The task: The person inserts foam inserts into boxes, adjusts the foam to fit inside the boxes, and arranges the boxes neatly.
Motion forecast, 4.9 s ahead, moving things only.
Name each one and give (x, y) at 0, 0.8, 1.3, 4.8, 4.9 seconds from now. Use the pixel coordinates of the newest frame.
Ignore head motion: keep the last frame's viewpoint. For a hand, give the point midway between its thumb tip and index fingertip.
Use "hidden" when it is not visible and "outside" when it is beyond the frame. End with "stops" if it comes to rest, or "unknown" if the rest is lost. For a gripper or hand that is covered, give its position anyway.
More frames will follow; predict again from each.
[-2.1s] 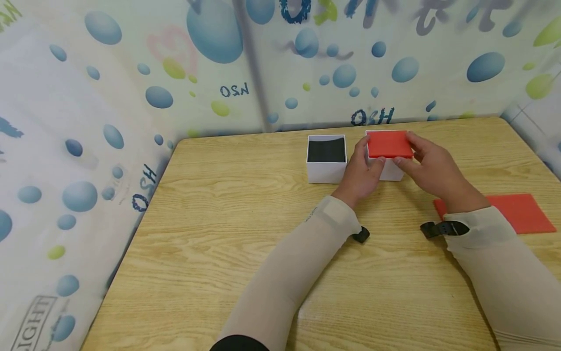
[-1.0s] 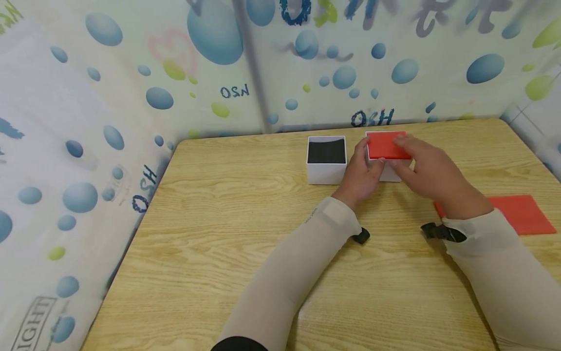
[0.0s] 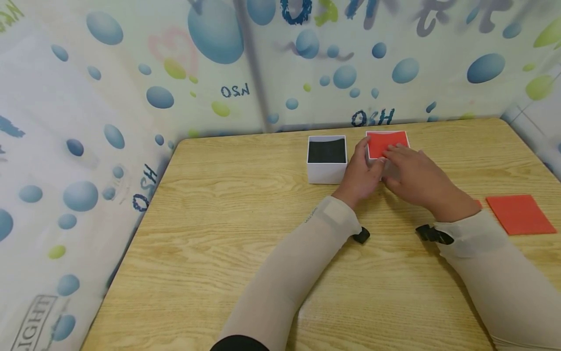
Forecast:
red foam sheet: (478, 204) (478, 204) (478, 204) hidden (458, 211)
right hand: (380, 167) (379, 169) (394, 155) unknown

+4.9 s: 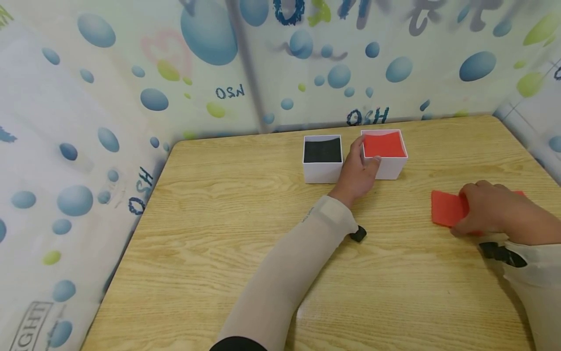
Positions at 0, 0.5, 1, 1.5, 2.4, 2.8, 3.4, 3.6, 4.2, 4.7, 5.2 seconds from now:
red foam sheet: (451, 209) (447, 198) (448, 179) (449, 164) (423, 154) (410, 148) (397, 147) (396, 147) (389, 145) (384, 143) (382, 144)
right hand: (456, 215) (454, 203) (449, 179) (449, 164) (424, 152) (411, 147) (399, 143) (399, 144) (400, 149) (397, 156) (386, 163)

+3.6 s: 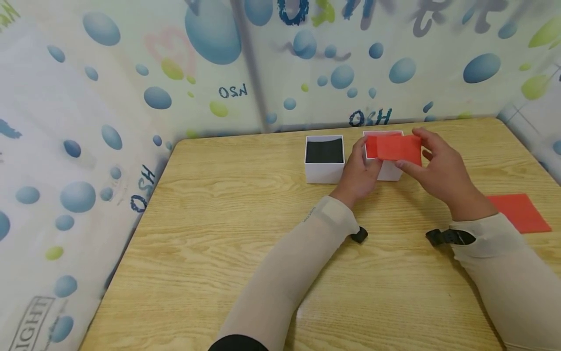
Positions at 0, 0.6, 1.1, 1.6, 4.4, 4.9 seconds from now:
red foam sheet: (399, 148) (391, 146) (386, 144) stops
red foam sheet: (518, 213) (518, 213) (518, 213) (518, 213) (492, 203) (453, 155)
right hand: (401, 145) (403, 150) (399, 158) (389, 164) (470, 181) (455, 134)

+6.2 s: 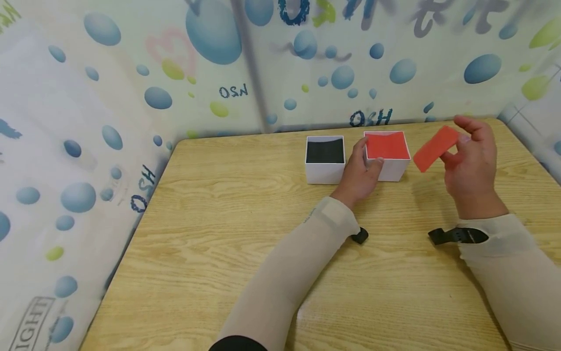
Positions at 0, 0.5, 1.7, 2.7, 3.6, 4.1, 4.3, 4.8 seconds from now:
red foam sheet: (436, 148) (421, 149) (404, 159) (397, 153) (388, 144) stops
right hand: (453, 125) (441, 127) (399, 153) (392, 155) (393, 160) (388, 165) (388, 166) (377, 168)

